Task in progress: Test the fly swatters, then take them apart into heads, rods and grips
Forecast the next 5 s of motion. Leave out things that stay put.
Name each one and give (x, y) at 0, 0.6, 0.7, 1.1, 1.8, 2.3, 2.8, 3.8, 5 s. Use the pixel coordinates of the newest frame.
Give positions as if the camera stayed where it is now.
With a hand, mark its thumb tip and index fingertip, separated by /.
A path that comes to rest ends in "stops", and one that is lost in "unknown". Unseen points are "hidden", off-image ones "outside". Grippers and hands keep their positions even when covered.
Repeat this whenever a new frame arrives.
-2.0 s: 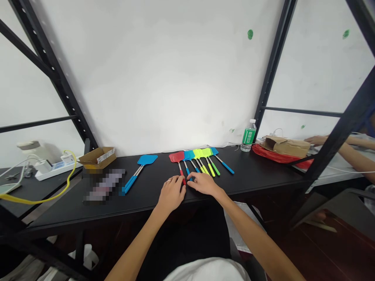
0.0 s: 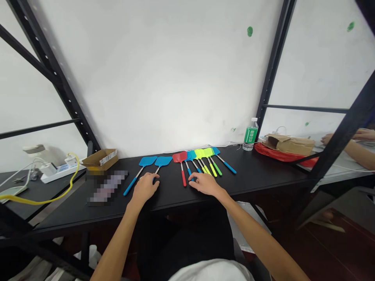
blue telescopic fly swatter: (158, 169) (153, 164) (156, 160) (190, 166) (196, 167) (197, 167) (198, 165) (198, 164) (203, 163)
left hand: (157, 181)/(158, 177) (147, 173)/(150, 164) (148, 170)/(151, 161) (174, 175)/(180, 167) (184, 179)/(185, 184) (185, 180)/(185, 186) (180, 181)/(181, 177) (175, 179)/(175, 177) (180, 179)/(182, 178)
right hand: (191, 182)/(190, 182) (191, 182)/(190, 182) (191, 182)/(190, 182) (196, 164)/(190, 166) (198, 161)/(195, 166) (199, 160)/(198, 166) (201, 158)/(201, 165) (210, 154)/(211, 160) (209, 153)/(203, 162)

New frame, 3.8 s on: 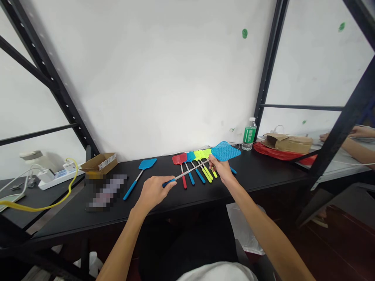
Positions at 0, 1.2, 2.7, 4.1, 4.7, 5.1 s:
blue telescopic fly swatter: (197, 166) (203, 164) (198, 166) (189, 163) (190, 162) (176, 161)
left hand: (175, 182)/(175, 179) (179, 181)/(181, 181) (171, 180)/(167, 186) (140, 176)/(140, 175) (141, 172)/(142, 169) (159, 172)/(161, 173)
right hand: (209, 156)/(210, 161) (208, 154)/(203, 164) (212, 153)/(208, 161) (237, 146)/(232, 153) (237, 146)/(232, 154) (229, 149)/(227, 154)

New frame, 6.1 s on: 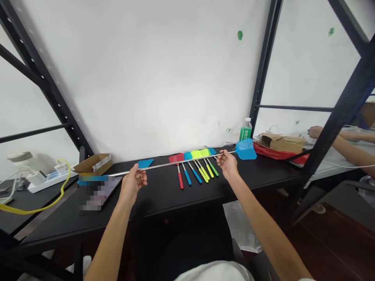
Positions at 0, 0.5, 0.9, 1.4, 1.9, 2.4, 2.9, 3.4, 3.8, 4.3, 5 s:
blue telescopic fly swatter: (173, 164) (172, 165) (169, 166) (172, 166) (170, 167) (169, 168) (175, 168) (177, 168) (181, 166) (185, 164) (196, 163)
left hand: (138, 165)/(142, 173) (141, 169)/(141, 176) (137, 170)/(138, 174) (125, 168)/(127, 179) (128, 170)/(126, 180) (128, 170)/(127, 180) (108, 173)/(112, 185) (120, 172)/(123, 183) (131, 169)/(134, 183) (108, 170)/(113, 183) (127, 170)/(125, 182)
right hand: (224, 149)/(221, 153) (224, 152)/(221, 152) (231, 152)/(228, 151) (240, 149)/(234, 151) (236, 150)/(231, 151) (236, 150)/(231, 153) (249, 148)/(240, 152) (242, 150)/(234, 155) (237, 149)/(228, 154) (243, 147)/(233, 153) (247, 149)/(239, 154)

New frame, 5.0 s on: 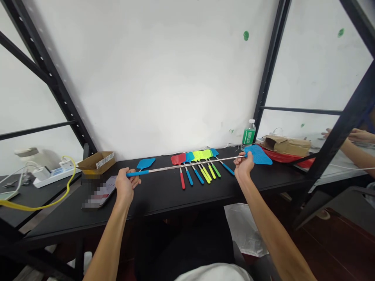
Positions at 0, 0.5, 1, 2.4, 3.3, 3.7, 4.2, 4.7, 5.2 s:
blue telescopic fly swatter: (198, 163) (198, 163) (202, 161) (186, 168) (186, 169) (189, 169) (191, 170) (192, 172) (195, 174)
left hand: (130, 167)/(128, 180) (135, 168)/(133, 183) (147, 167)/(144, 183) (127, 167)/(120, 183) (140, 167)/(136, 182) (146, 171)/(136, 185) (151, 171)/(140, 185) (163, 171)/(155, 187) (171, 185)/(175, 178)
right hand: (250, 150)/(242, 155) (247, 149)/(238, 154) (241, 147)/(234, 153) (233, 163)/(229, 157) (220, 164)/(214, 157) (222, 163)/(216, 157) (217, 164)/(212, 157) (208, 166)/(204, 160) (208, 164)/(204, 160)

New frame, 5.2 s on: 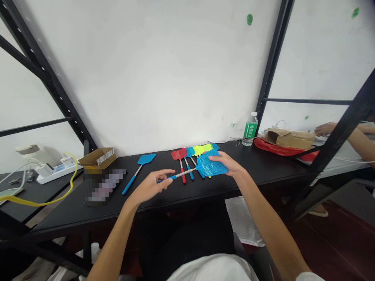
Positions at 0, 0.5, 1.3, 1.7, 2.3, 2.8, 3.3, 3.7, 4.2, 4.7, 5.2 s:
blue telescopic fly swatter: (196, 169) (170, 159) (172, 166) stops
blue telescopic fly swatter: (138, 170) (138, 170) (138, 170) (138, 170) (141, 172) (150, 165) (185, 165) (193, 168) (191, 168) (193, 164) (195, 160)
left hand: (172, 180)/(176, 173) (168, 172)/(171, 166) (180, 182)/(175, 171) (166, 176)/(161, 169) (141, 179)/(141, 173) (148, 173)/(151, 165) (175, 175)/(181, 170) (185, 177)/(189, 176) (182, 177)/(185, 172) (176, 175)/(179, 172) (175, 173)/(176, 170)
right hand: (208, 158)/(205, 154) (217, 149)/(213, 148) (212, 153)/(208, 153) (211, 153)/(208, 153) (208, 156)/(205, 156) (204, 158)/(201, 158) (193, 160)/(189, 164) (193, 163)/(192, 166) (194, 161)/(194, 165) (207, 152)/(207, 155) (212, 147)/(209, 152)

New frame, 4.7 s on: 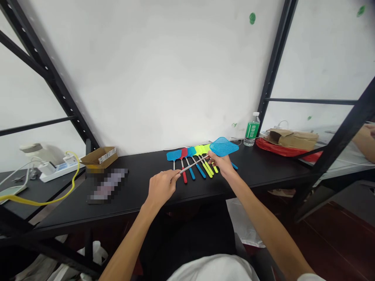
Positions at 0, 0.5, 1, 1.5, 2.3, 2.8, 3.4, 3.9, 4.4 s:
blue telescopic fly swatter: (196, 162) (199, 158) (203, 161) (203, 163) (204, 161) stops
left hand: (177, 175)/(180, 172) (176, 173)/(178, 169) (181, 174)/(182, 171) (181, 175)/(183, 176) (172, 174)/(173, 173) (159, 172)/(160, 171) (161, 176)/(162, 175) (159, 175)/(157, 175) (160, 174)/(160, 173)
right hand: (208, 152)/(209, 155) (214, 147)/(211, 151) (205, 152)/(200, 161) (206, 154)/(203, 162) (217, 147)/(216, 155) (225, 144)/(221, 149) (221, 144)/(219, 150) (221, 144)/(217, 150) (224, 143)/(221, 153)

